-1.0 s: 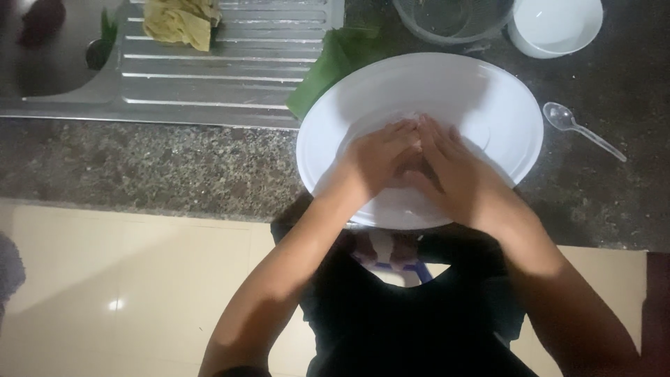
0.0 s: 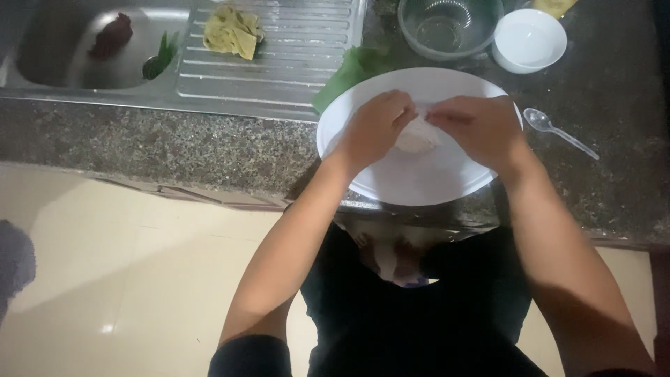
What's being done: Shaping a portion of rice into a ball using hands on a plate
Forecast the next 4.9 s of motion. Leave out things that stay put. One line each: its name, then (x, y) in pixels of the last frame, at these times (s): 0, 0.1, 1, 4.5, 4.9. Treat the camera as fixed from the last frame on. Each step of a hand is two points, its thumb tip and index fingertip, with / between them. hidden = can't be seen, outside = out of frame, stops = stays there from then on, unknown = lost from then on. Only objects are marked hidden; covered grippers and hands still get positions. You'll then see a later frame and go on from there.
right hand: (433, 117)/(431, 110) (435, 114)/(435, 109) (442, 112)/(435, 113) (530, 182)/(538, 190) unknown

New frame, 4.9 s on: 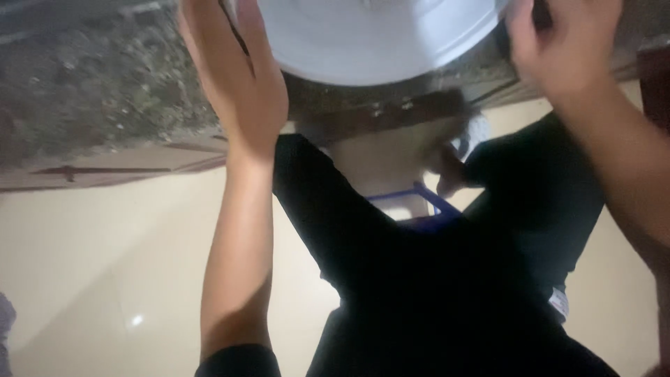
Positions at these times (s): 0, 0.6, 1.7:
left hand: (240, 9)/outside outside outside

